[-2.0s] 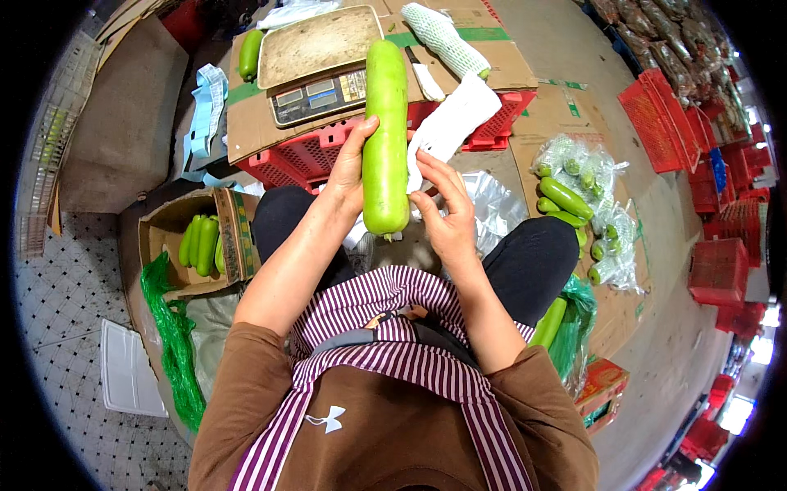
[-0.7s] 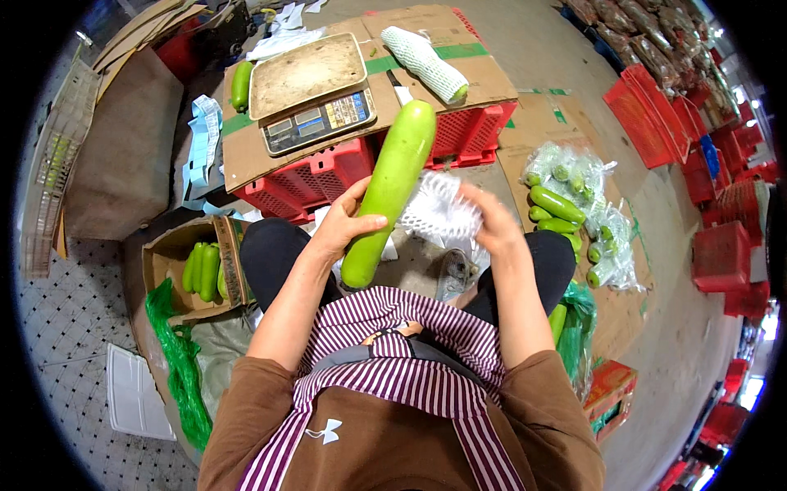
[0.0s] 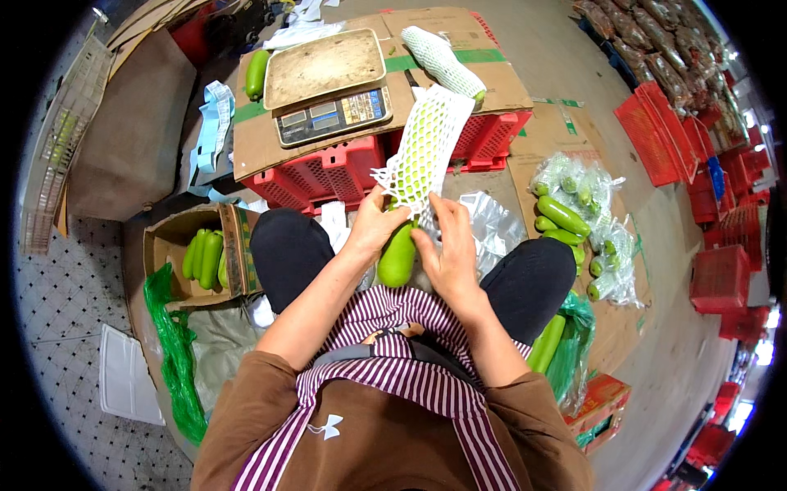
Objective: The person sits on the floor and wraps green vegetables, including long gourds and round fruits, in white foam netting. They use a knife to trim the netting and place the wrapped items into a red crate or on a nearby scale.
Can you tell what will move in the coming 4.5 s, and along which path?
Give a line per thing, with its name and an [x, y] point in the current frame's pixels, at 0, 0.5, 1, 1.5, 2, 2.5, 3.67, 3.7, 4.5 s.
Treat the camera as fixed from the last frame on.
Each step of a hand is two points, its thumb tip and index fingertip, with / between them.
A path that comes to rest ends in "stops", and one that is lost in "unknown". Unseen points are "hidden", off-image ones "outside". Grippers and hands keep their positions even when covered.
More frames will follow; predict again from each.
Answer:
long straight green gourd: [418, 184] [451, 241] [445, 228] [444, 216] stops
white foam net sleeve: [425, 147] [444, 205] [444, 257] [439, 247] stops
white foam net sleeve: hidden hidden [284, 251] [319, 244] [299, 235] [295, 286] [356, 313] [359, 317] [301, 171]
left hand: [412, 206]/[410, 183] [418, 277]/[427, 238] [441, 258]/[431, 211] [334, 252]/[326, 242] [315, 218]/[325, 214] [327, 285]/[337, 280] [312, 292]/[311, 286] [313, 290]/[312, 280] [276, 209]/[289, 204]
right hand: [420, 231]/[437, 195] [465, 264]/[469, 232] [517, 224]/[482, 234] [568, 217]/[554, 209] [352, 283]/[321, 257] [354, 271]/[327, 237] [325, 306]/[336, 307] [321, 304]/[331, 313] [417, 253]/[344, 295]

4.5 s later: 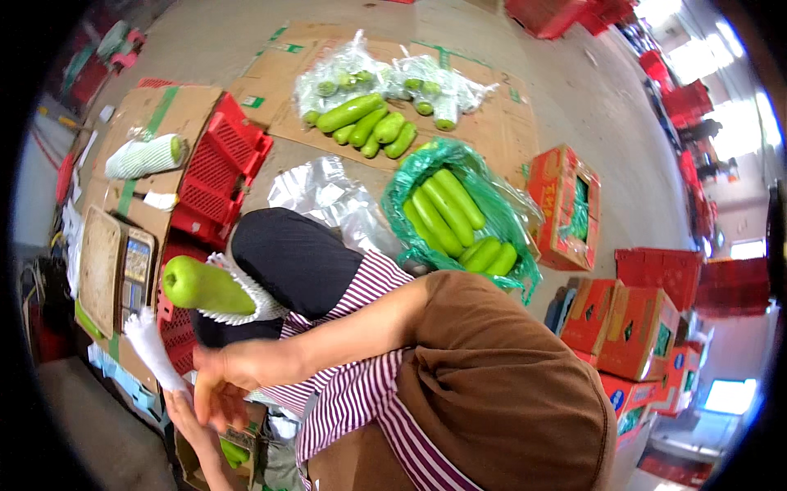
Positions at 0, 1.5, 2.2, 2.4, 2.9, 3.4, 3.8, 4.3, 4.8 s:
long straight green gourd: [209, 288] [209, 288] [209, 288] [209, 288] [209, 288] [200, 263] [190, 138] [164, 108] [168, 122]
white foam net sleeve: [250, 298] [250, 298] [250, 298] [250, 299] [251, 302] [252, 305] [222, 160] [170, 112] [181, 123]
white foam net sleeve: [155, 351] [252, 386] [270, 363] [217, 281] [255, 275] [217, 256] [159, 103] [152, 102] [151, 119]
left hand: [172, 390]/[177, 374] [239, 353]/[239, 329] [211, 383]/[218, 382] [160, 359]/[143, 288] [213, 313]/[203, 288] [198, 259]/[171, 240] [137, 221]/[141, 215] [143, 224]/[151, 214] [174, 205]/[181, 199]
right hand: [196, 354]/[213, 417] [284, 428]/[237, 427] [252, 292]/[241, 288] [223, 212]/[196, 200] [254, 231]/[237, 220] [257, 283]/[228, 232] [193, 173]/[189, 127] [185, 122]/[185, 107] [451, 239]/[454, 234]

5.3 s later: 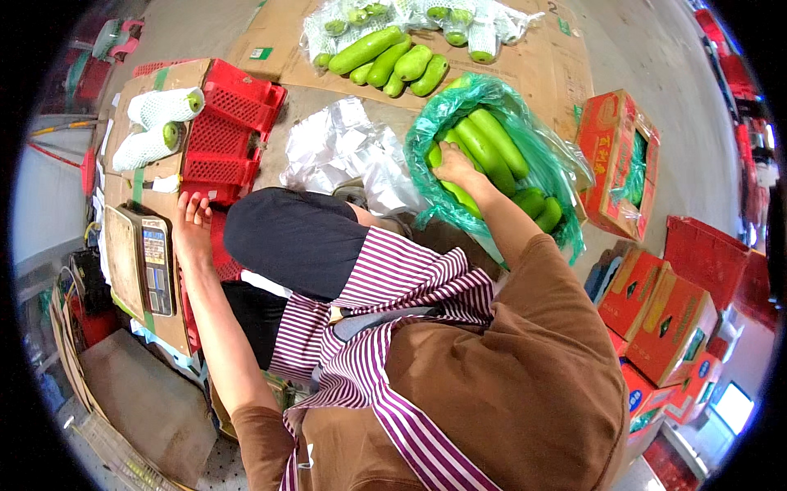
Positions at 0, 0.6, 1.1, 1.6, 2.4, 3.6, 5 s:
curved green gourd: [457, 176] [484, 112] [171, 149] [114, 263] [134, 231] [156, 254] [165, 244]
white-handled knife: [161, 184] [161, 184] [161, 184] [161, 184] [161, 184] [161, 184] [158, 224]
left hand: [180, 201]/[187, 191] [192, 187]/[201, 177] [178, 210]/[211, 164] [161, 258]/[178, 219] [192, 232]/[175, 217] [159, 239]/[178, 214] [156, 243]/[171, 219]
right hand: [433, 170]/[442, 144] [517, 101]/[525, 80] [233, 38]/[218, 36] [146, 234]/[139, 186] [149, 187]/[159, 155] [200, 237]/[203, 219] [185, 212]/[186, 198]

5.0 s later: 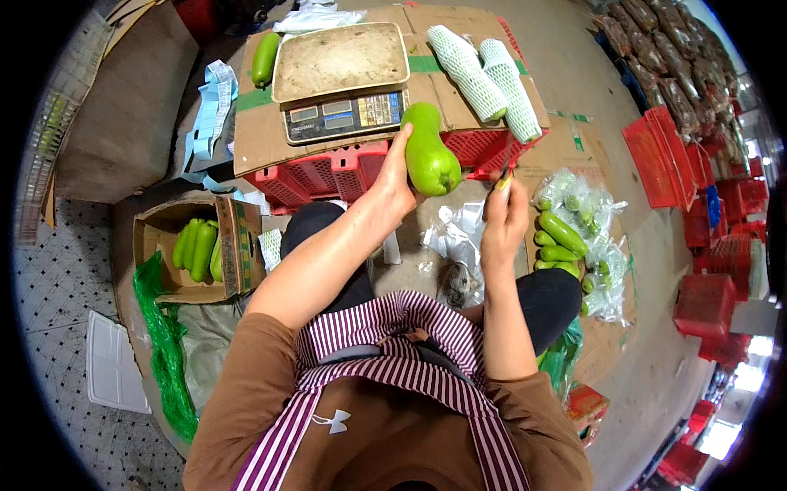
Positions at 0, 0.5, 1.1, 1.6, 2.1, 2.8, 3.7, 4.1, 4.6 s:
curved green gourd: [428, 150] [440, 153] [433, 139] [431, 112] stops
white-handled knife: [504, 182] [471, 210] [464, 131] [450, 114] stops
white foam net sleeve: [379, 233] [379, 233] [379, 233] [379, 233] [373, 231] [483, 182] [473, 225] [451, 220] [376, 156]
left hand: [407, 124]/[432, 138] [422, 125]/[445, 144] [423, 113]/[438, 123] [444, 104]/[433, 107] [443, 125]/[414, 105] [472, 201]/[459, 194] [471, 246]/[472, 207] [429, 191]/[443, 194] [384, 141]/[395, 140]
right hand: [492, 191]/[496, 183] [467, 224]/[486, 207] [461, 139]/[468, 132] [444, 189]/[443, 183] [374, 228]/[394, 224] [467, 199]/[478, 196] [475, 242]/[470, 233] [495, 211]/[477, 196] [435, 137]/[429, 141]

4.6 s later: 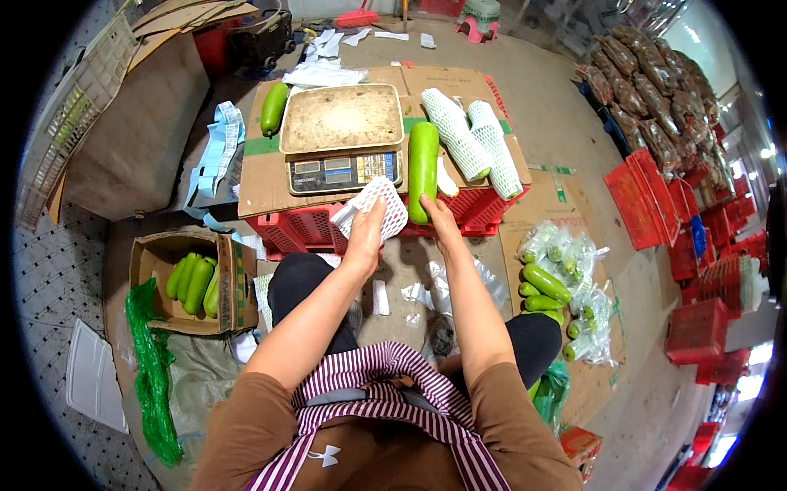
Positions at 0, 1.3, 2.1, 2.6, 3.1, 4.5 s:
curved green gourd: [422, 172] [423, 265] [434, 294] [447, 312] stops
white foam net sleeve: [373, 211] [475, 222] [437, 262] [421, 310] stops
white foam net sleeve: hidden hidden hidden [273, 303] [300, 298] [261, 344]
left hand: [379, 197]/[390, 197] [408, 248]/[431, 235] [417, 287]/[423, 261] [424, 333]/[432, 302] [313, 314]/[308, 310] [309, 351]/[301, 287]
right hand: [425, 195]/[420, 199] [514, 193]/[510, 185] [451, 310]/[464, 280] [500, 292]/[481, 289] [542, 296]/[533, 280] [304, 302]/[301, 288]

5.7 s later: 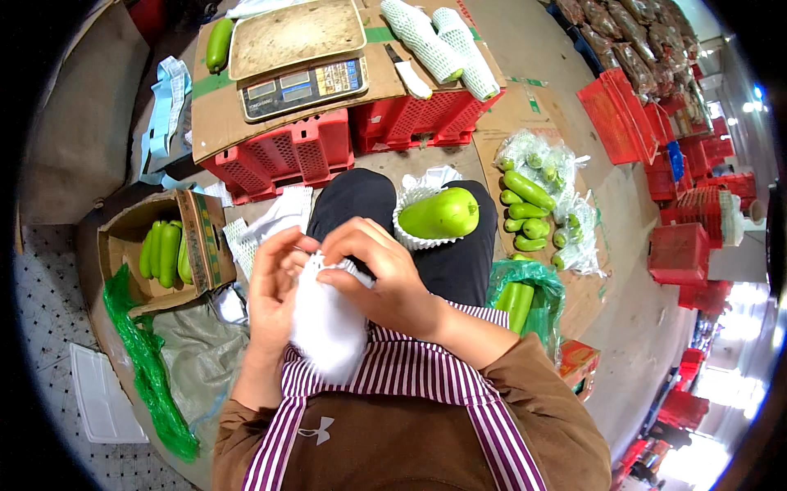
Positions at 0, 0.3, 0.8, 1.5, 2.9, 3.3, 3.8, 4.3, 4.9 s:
curved green gourd: [437, 215] [437, 215] [437, 215] [446, 220] [464, 35] [469, 41] stops
white foam net sleeve: [414, 221] [414, 221] hidden hidden [453, 18] [458, 25] stops
white foam net sleeve: [327, 319] [404, 313] [445, 211] [442, 225] [473, 47] [484, 53] stops
left hand: [311, 282]/[301, 242] [360, 283]/[349, 270] [382, 192]/[379, 192] [403, 213]/[424, 183] [397, 85]/[389, 78] [414, 100]/[410, 95] [402, 106]/[398, 105] [400, 108]/[400, 109] [414, 113]/[411, 110]
right hand: [327, 274]/[333, 256] [447, 264]/[438, 240] [490, 204]/[481, 181] [460, 217]/[459, 196] [491, 46]/[492, 44] [555, 301]/[548, 303] [486, 339]/[486, 341] [505, 366]/[503, 371] [503, 347]/[513, 357]

